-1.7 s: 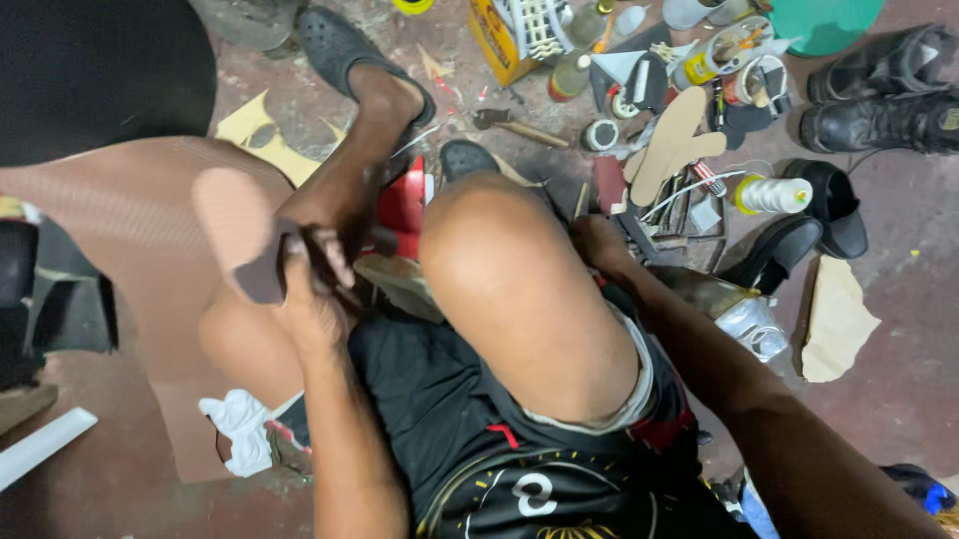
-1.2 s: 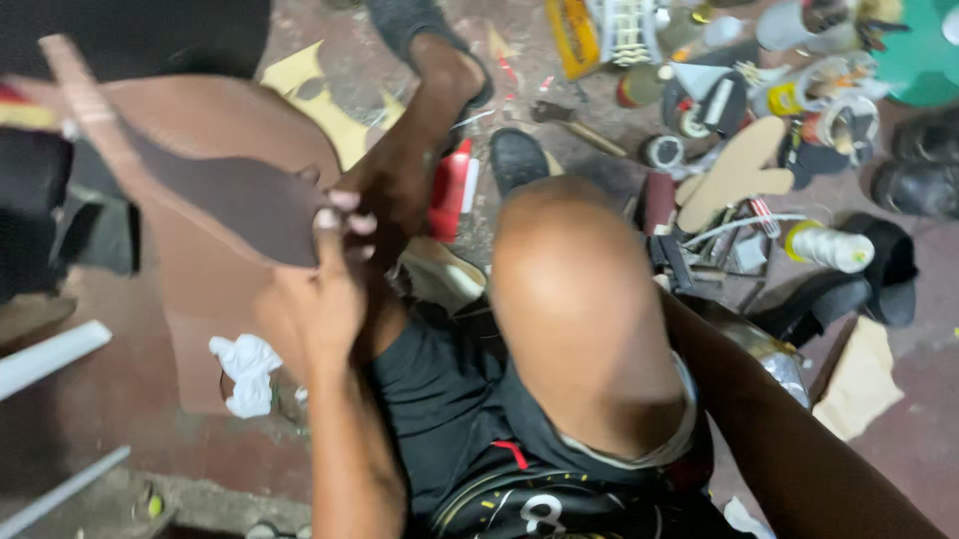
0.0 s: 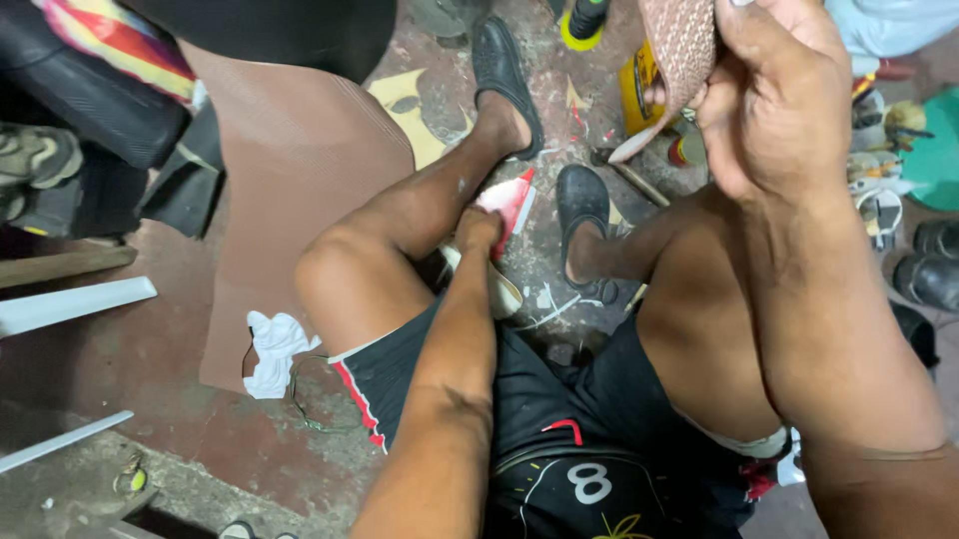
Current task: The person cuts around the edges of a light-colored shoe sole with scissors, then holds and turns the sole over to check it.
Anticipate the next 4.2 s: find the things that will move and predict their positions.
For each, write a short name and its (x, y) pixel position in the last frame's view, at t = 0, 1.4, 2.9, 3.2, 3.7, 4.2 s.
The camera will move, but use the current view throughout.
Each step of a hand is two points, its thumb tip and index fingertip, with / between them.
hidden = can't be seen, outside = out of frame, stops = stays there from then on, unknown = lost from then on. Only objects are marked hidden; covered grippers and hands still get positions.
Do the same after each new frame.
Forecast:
pinkish-brown textured shoe sole: (673, 67) (653, 79) (395, 93) (400, 80) (460, 151) (429, 176)
left hand: (495, 202)/(481, 203) (477, 154)/(563, 153) (408, 157)/(403, 111) (443, 141)/(427, 111) (334, 140)/(375, 66) (315, 139)/(360, 74)
right hand: (739, 6)/(698, 7) (753, 19)/(616, 50) (421, 117)/(432, 49) (417, 135)/(434, 54) (468, 145)/(461, 187) (463, 215)/(451, 205)

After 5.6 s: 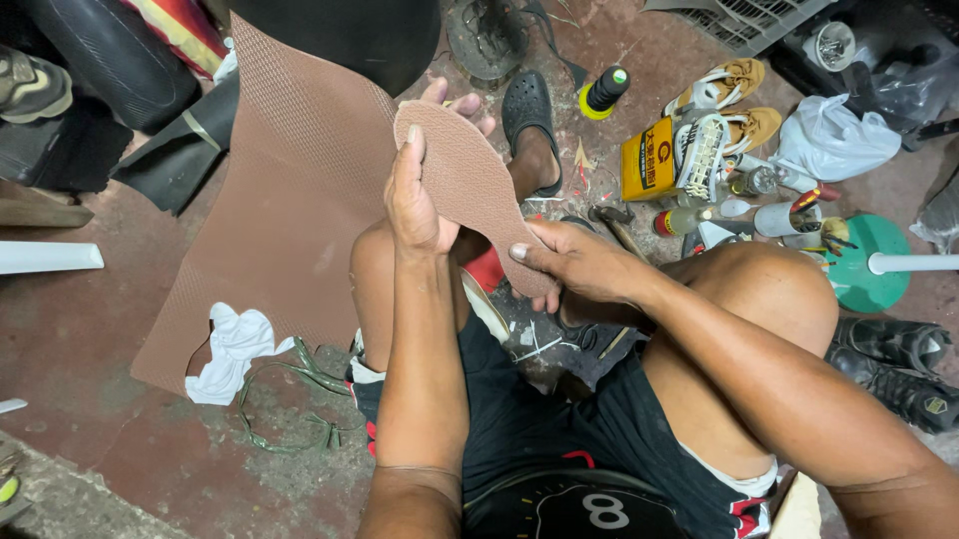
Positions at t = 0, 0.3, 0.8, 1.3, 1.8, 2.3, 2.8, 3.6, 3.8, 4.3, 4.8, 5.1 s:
pinkish-brown textured shoe sole: (472, 192) (478, 190) (468, 187) (470, 185) (468, 179) (472, 183) (496, 196) (537, 196) (534, 198) (530, 198) (537, 205) (553, 204)
left hand: (411, 129)/(437, 84) (420, 125)/(455, 84) (404, 123)/(440, 82) (402, 123)/(440, 105) (400, 120)/(448, 102) (406, 123)/(451, 101) (452, 140)/(492, 102) (516, 158)/(526, 145) (511, 157)/(523, 140) (501, 159)/(513, 134) (521, 171)/(529, 156) (480, 163)/(534, 146)
right hand: (515, 250)/(502, 257) (517, 266)/(513, 269) (524, 277)/(527, 288) (528, 280)/(532, 287) (529, 254)/(520, 270) (530, 265)/(521, 274) (529, 251)/(509, 250) (549, 199)/(532, 189) (550, 194)/(532, 189) (543, 199)/(534, 191) (552, 191)/(558, 192) (572, 179)/(570, 180)

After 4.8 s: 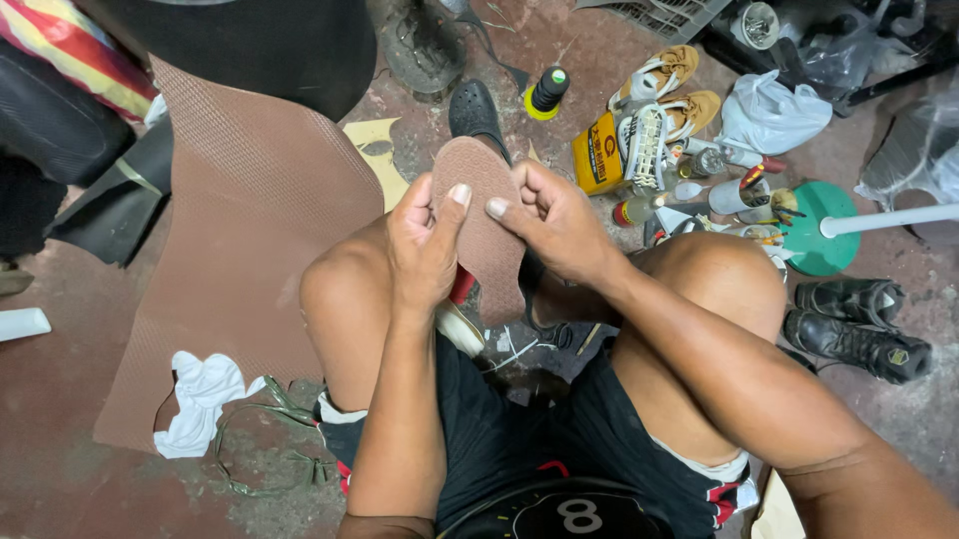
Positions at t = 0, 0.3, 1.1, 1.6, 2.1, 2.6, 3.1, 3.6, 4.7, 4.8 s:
pinkish-brown textured shoe sole: (482, 225) (498, 221) (499, 219) (499, 221) (513, 241) (541, 202) (593, 165) (629, 173) (570, 222) (562, 225)
left hand: (460, 193)/(468, 177) (418, 191)/(471, 167) (471, 195)/(478, 180) (476, 199)/(480, 183) (502, 215)/(503, 197) (511, 220)/(536, 218) (541, 259)/(554, 222) (539, 252)/(562, 237) (568, 232)/(578, 206) (566, 227)/(572, 204)
right hand: (495, 209)/(502, 209) (513, 195)/(512, 196) (512, 197)/(532, 200) (510, 205)/(514, 196) (529, 174)/(535, 180) (579, 116)/(579, 130) (666, 65)/(657, 80) (722, 87)/(716, 104) (592, 138)/(605, 158) (583, 137)/(594, 156)

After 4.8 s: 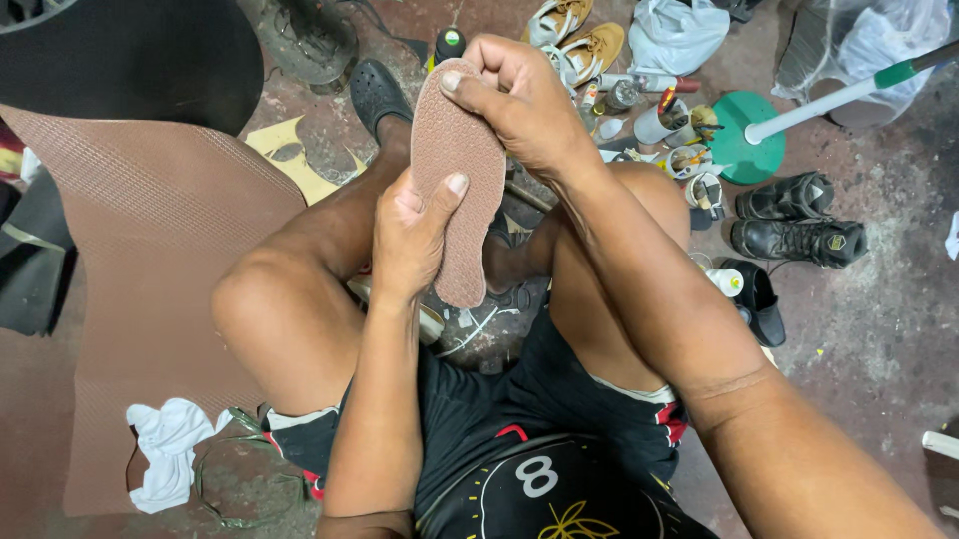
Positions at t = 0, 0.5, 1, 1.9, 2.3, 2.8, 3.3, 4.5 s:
pinkish-brown textured shoe sole: (458, 177) (391, 169) (385, 175) (369, 197) (176, 287) (312, 228) (385, 220) (510, 297)
large dark metal scissors: (492, 290) (492, 290) (492, 290) (492, 290) (492, 290) hidden hidden (649, 165)
left hand: (460, 177)/(466, 153) (392, 166)/(395, 148) (385, 175)/(386, 158) (336, 166)/(331, 147) (241, 178)/(220, 171) (297, 193)/(283, 189) (365, 195)/(356, 188) (494, 258)/(484, 226)
right hand: (450, 80)/(469, 98) (434, 130)/(436, 151) (415, 172)/(426, 176) (583, 77)/(577, 62) (554, 287)/(563, 286) (495, 301)/(498, 302) (500, 313)/(503, 316) (620, 295)/(613, 255)

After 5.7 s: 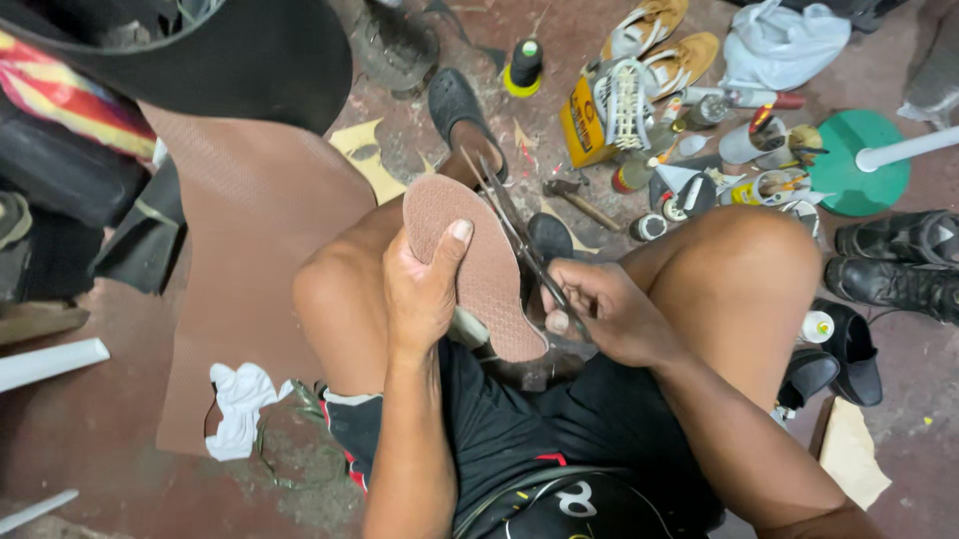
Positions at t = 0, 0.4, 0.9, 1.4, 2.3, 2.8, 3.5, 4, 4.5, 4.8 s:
pinkish-brown textured shoe sole: (474, 265) (460, 269) (458, 271) (460, 272) (458, 272) (459, 276) (456, 282) (461, 288) stops
left hand: (463, 228)/(463, 219) (452, 231)/(453, 222) (451, 233)/(452, 221) (456, 236)/(459, 225) (455, 240)/(457, 226) (459, 243)/(460, 229) (460, 251)/(460, 232) (466, 257)/(470, 241) stops
right hand: (539, 320)/(561, 315) (523, 325)/(548, 322) (525, 331)/(547, 324) (524, 329)/(548, 313) (525, 344)/(549, 322) stops

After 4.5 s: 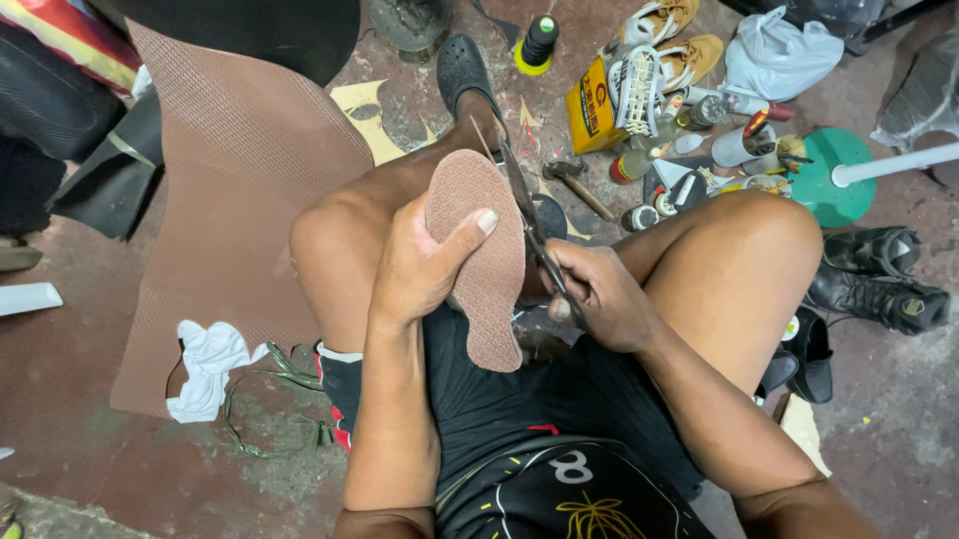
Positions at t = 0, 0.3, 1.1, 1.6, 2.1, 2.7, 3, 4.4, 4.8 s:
pinkish-brown textured shoe sole: (478, 258) (475, 255) (471, 262) (475, 269) (478, 274) (512, 302) (519, 302) (678, 241) (479, 219)
large dark metal scissors: (529, 222) (526, 219) (527, 226) (529, 227) (530, 222) (543, 150) (554, 147) (816, 113) (640, 52)
left hand: (489, 220)/(491, 205) (485, 219)/(489, 207) (485, 225)/(489, 210) (489, 236)/(492, 215) (491, 241)/(496, 220) (541, 275)/(549, 244) (548, 274)/(556, 246) (639, 241)/(619, 223) (501, 285)/(543, 195)
right hand: (536, 310)/(567, 286) (538, 312)/(574, 285) (540, 316)/(570, 291) (545, 318)/(574, 297) (547, 314)/(582, 288) (537, 244)/(546, 234) (544, 239)/(549, 232) (731, 218)/(752, 227) (563, 182)/(580, 187)

